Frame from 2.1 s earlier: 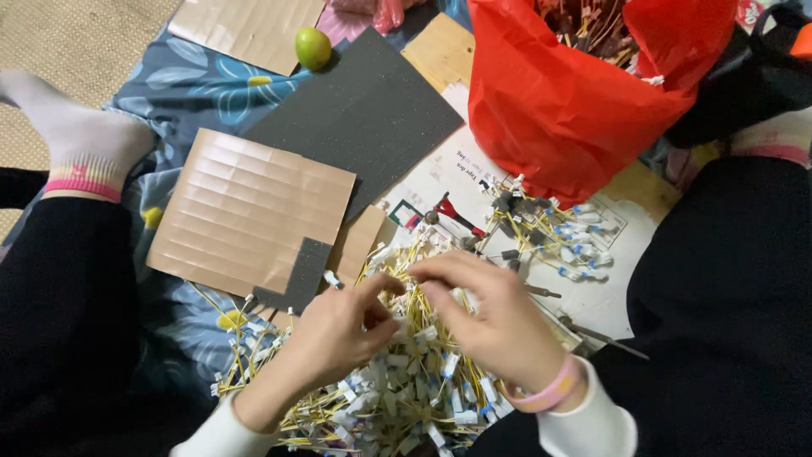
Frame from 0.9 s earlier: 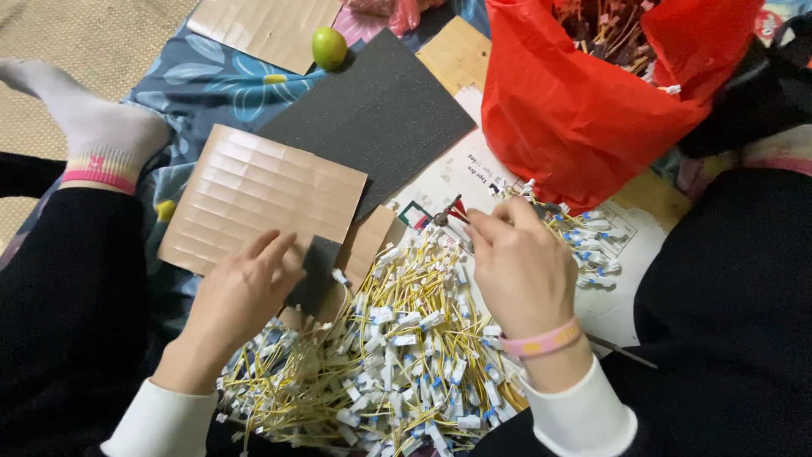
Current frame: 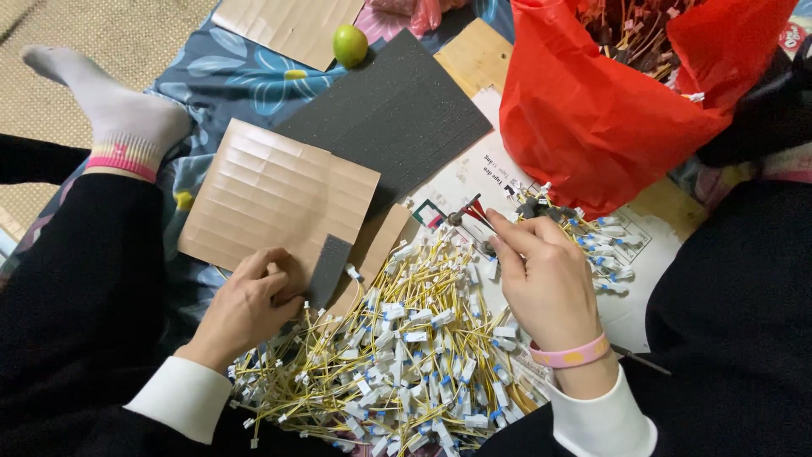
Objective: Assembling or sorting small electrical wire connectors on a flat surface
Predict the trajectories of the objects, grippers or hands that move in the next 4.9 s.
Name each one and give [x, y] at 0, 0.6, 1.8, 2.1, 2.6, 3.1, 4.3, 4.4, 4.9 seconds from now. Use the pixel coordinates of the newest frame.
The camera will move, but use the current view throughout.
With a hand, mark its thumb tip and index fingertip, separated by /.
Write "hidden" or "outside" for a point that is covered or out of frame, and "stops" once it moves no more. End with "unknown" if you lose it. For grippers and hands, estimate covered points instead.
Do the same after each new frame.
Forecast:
yellow wire with white connectors: [482, 222] [492, 223] [509, 234] [507, 249] [474, 250] [484, 267] hidden hidden hidden
small dark gray foam piece: hidden [417, 251] [494, 225] [495, 251] [485, 242] [497, 266] hidden hidden hidden
left hand: [300, 303]/[274, 298] [410, 264]/[395, 230] [443, 198]/[490, 242] [486, 245]/[486, 242] [431, 194]/[459, 199] [490, 300]/[500, 231] [494, 212]/[490, 193] [485, 190]/[472, 187] [344, 254]/[337, 209]
right hand: [495, 243]/[484, 216] [501, 244]/[488, 214] [517, 233]/[510, 231] [511, 243]/[505, 245] [499, 250]/[490, 254] [508, 274]/[489, 274] [486, 246]/[471, 210] [500, 229]/[488, 209] [497, 237]/[491, 211]

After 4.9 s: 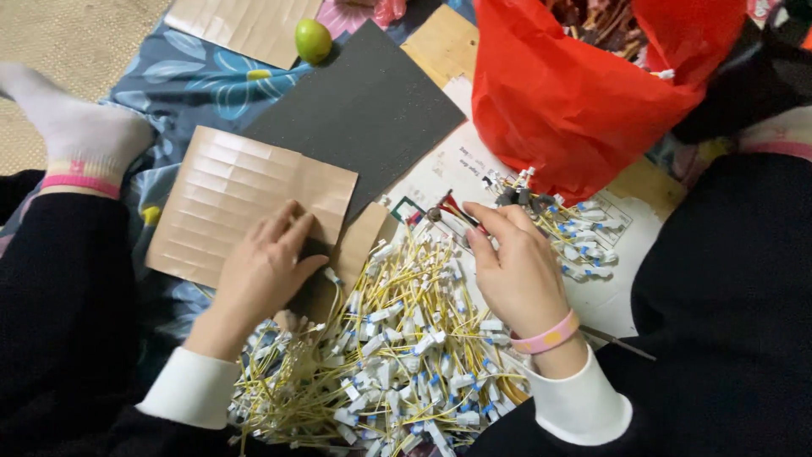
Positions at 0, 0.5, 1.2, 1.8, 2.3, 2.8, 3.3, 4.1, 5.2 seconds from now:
yellow wire with white connectors: [468, 220] [464, 219] [479, 230] [479, 231] [471, 237] [453, 249] [439, 262] [441, 256] hidden
small dark gray foam piece: [317, 248] [310, 261] [463, 231] [465, 232] [458, 216] [450, 248] [439, 263] [445, 251] hidden
left hand: [321, 259]/[311, 214] [333, 262]/[305, 257] [461, 241]/[449, 242] [471, 225]/[454, 238] [397, 174]/[456, 213] [450, 267]/[449, 221] [406, 213]/[430, 202] [422, 236]/[436, 228] [426, 269]/[432, 266]
right hand: [471, 233]/[464, 207] [474, 238]/[466, 213] [480, 239]/[472, 222] [483, 244]/[478, 221] [474, 240]/[467, 237] [475, 261]/[468, 249] [462, 267]/[456, 253] [460, 265]/[458, 257] [583, 224]/[581, 208]

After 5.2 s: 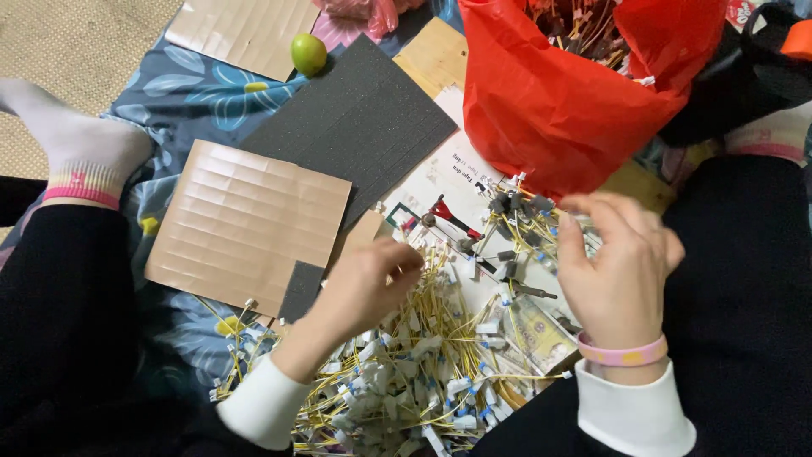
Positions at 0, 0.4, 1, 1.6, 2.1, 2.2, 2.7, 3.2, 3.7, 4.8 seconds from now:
yellow wire with white connectors: hidden [443, 244] [446, 225] [447, 224] [445, 229] [451, 230] [455, 230] [466, 233] [445, 254] [434, 278]
small dark gray foam piece: [308, 270] [308, 270] [298, 279] [291, 286] [404, 239] [431, 239] [441, 236] [437, 229] [426, 264] [436, 282]
left hand: [413, 272]/[419, 269] [439, 236]/[441, 225] [300, 251]/[302, 231] [301, 294]/[281, 282] [412, 256]/[399, 250] [435, 250]/[419, 248] [444, 231]/[430, 246] [421, 236]/[452, 271] [426, 273]/[435, 234] [439, 305]/[445, 250]
right hand: [565, 224]/[563, 208] [440, 260]/[419, 219] [454, 242]/[448, 218] [458, 243]/[457, 218] [460, 245]/[451, 225] [461, 245]/[453, 226] [461, 248]/[451, 227] [463, 227]/[460, 228] [453, 251]/[443, 252] [466, 281]/[448, 285]

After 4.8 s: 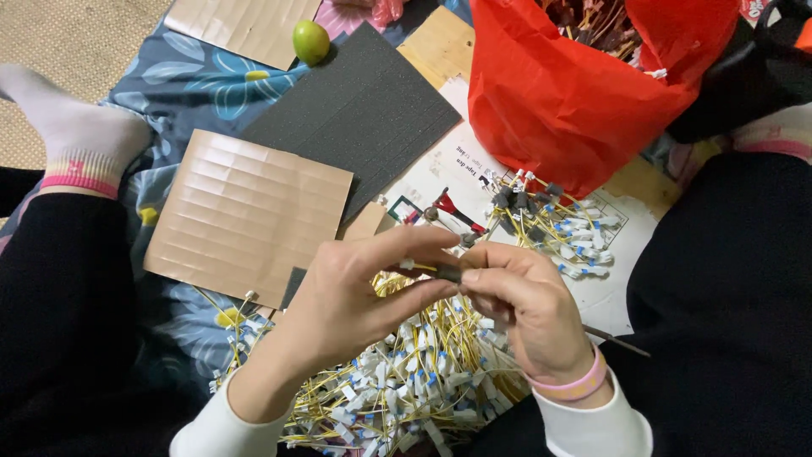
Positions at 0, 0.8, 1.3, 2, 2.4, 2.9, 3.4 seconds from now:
yellow wire with white connectors: hidden hidden [408, 258] [449, 215] [449, 217] [452, 218] [460, 222]
small dark gray foam piece: [297, 275] [297, 275] [297, 275] [297, 275] [295, 287] [345, 248] [448, 226]
left hand: [450, 297]/[456, 242] [385, 318]/[363, 335] [400, 263]/[391, 257] [297, 296]/[290, 254] [308, 299]/[285, 286] [355, 260]/[336, 246] [439, 228]/[436, 224]
right hand: [475, 274]/[457, 278] [536, 218]/[536, 185] [423, 269]/[407, 251] [459, 231]/[454, 209] [459, 234]/[452, 207] [468, 239]/[453, 214] [467, 238]/[450, 214]

